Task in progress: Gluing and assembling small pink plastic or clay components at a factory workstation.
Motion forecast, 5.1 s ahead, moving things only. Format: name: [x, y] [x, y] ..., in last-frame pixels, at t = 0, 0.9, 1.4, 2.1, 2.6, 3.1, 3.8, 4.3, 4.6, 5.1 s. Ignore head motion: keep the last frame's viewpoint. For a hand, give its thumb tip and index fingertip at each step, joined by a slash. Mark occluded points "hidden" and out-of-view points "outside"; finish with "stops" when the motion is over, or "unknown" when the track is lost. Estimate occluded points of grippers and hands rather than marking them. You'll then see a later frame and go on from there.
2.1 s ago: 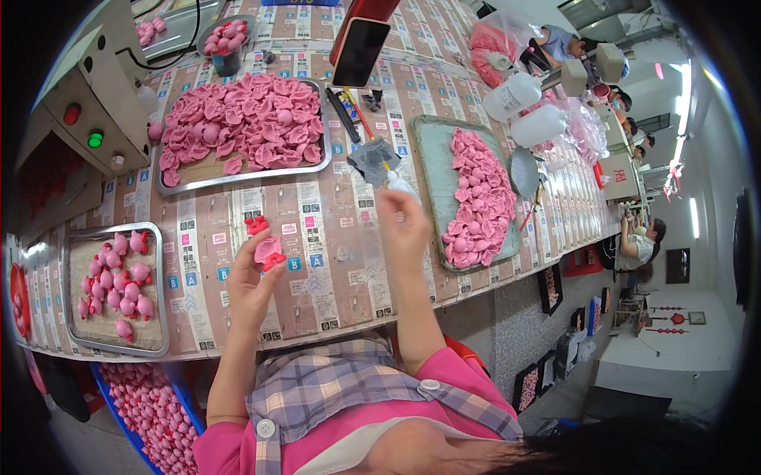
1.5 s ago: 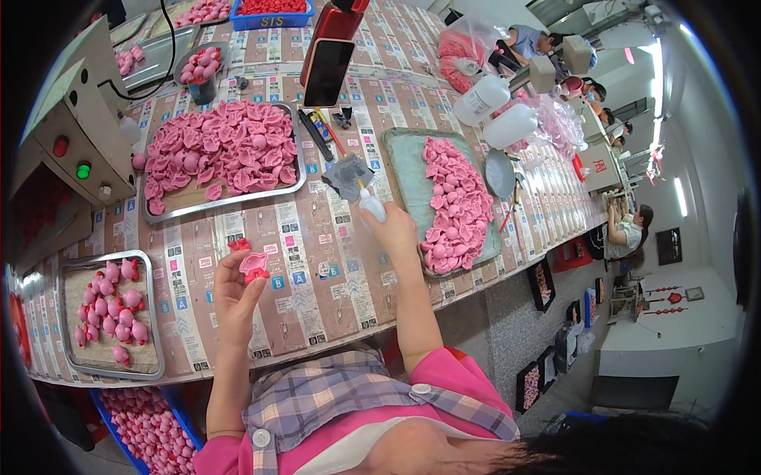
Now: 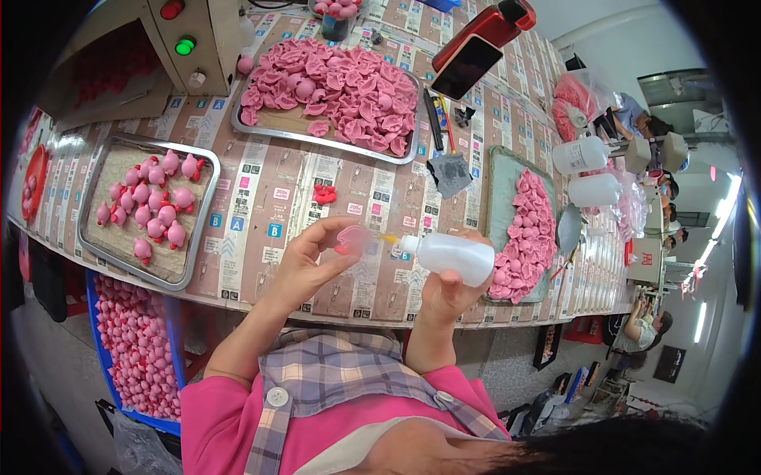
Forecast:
white glue squeeze bottle with yellow nozzle: [449, 256] [412, 274] [418, 274] [427, 265] [439, 270] [434, 266] [427, 276] [432, 277] [416, 276] [428, 278]
right hand: [449, 275]/[466, 234] [387, 290]/[426, 254] [392, 291]/[431, 254] [403, 281]/[445, 247] [427, 291]/[459, 252] [409, 281]/[451, 249] [408, 292]/[441, 261] [418, 299]/[450, 261] [398, 294]/[433, 255] [411, 299]/[444, 259]

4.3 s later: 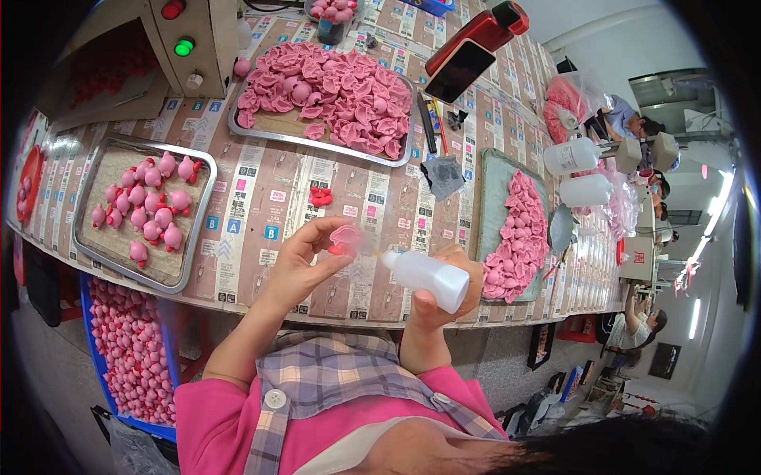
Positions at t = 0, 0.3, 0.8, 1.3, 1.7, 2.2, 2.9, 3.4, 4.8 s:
white glue squeeze bottle with yellow nozzle: [428, 278] [414, 277] [425, 278] [420, 272] [416, 271] [451, 271] [427, 274] [446, 269] [428, 263]
right hand: [415, 300]/[444, 262] [395, 295]/[429, 257] [409, 299]/[439, 260] [405, 292]/[437, 251] [394, 287]/[430, 250] [454, 291]/[466, 259] [415, 290]/[444, 256] [442, 284]/[464, 252] [405, 275]/[444, 246]

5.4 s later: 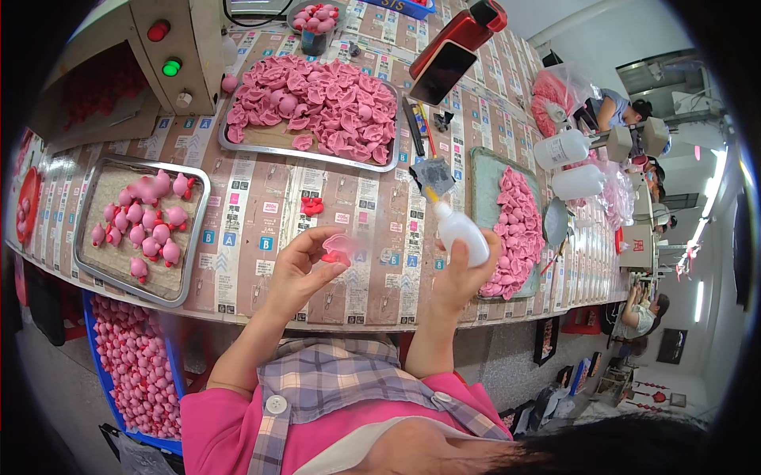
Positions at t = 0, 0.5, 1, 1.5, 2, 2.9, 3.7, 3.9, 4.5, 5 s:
white glue squeeze bottle with yellow nozzle: [460, 234] [479, 255] [439, 272] [423, 270] [427, 270] [442, 219] stops
plain pink toy half-shell: hidden hidden hidden hidden hidden hidden hidden [506, 211] [448, 226] [374, 245]
right hand: [463, 244]/[477, 236] [468, 273]/[480, 248] [419, 296]/[450, 262] [418, 290]/[446, 257] [417, 288]/[448, 259] [438, 219]/[451, 209] [501, 215]/[506, 210] [502, 214]/[508, 210] [377, 253]/[382, 237] [375, 251]/[381, 240]

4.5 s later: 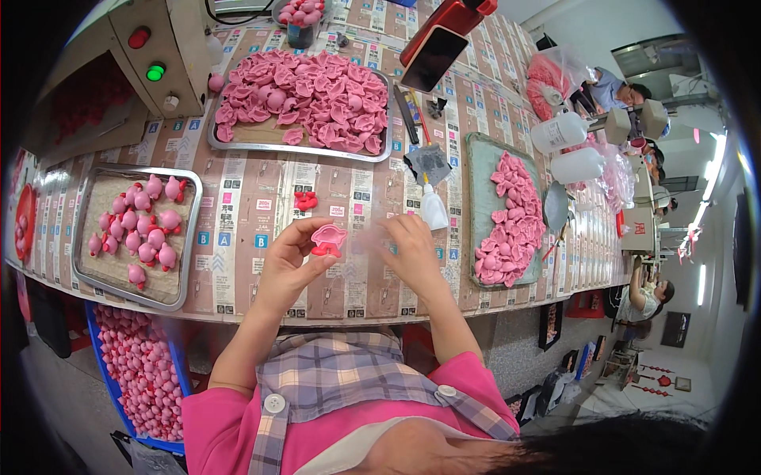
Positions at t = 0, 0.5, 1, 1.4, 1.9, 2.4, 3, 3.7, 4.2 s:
pink toy half-shell with red feet: [328, 240] [329, 243] [332, 246] [335, 253] [337, 254] [334, 245] [328, 252] [331, 259] [335, 261]
plain pink toy half-shell: [447, 214] [371, 237] [373, 237] [338, 246] [339, 248] [337, 238] [332, 248] [333, 255] [337, 257]
left hand: [335, 258]/[327, 220] [336, 261]/[332, 223] [339, 264]/[335, 228] [344, 269]/[341, 233] [345, 270]/[343, 234] [341, 260]/[335, 221] [318, 259]/[317, 239] [316, 265]/[312, 252] [321, 266]/[315, 255]
right hand: [375, 244]/[379, 229] [373, 243]/[378, 231] [381, 245]/[385, 221] [361, 257]/[351, 229] [358, 261]/[346, 232] [355, 242]/[357, 223] [344, 257]/[349, 243] [346, 265]/[352, 255] [349, 266]/[356, 257]

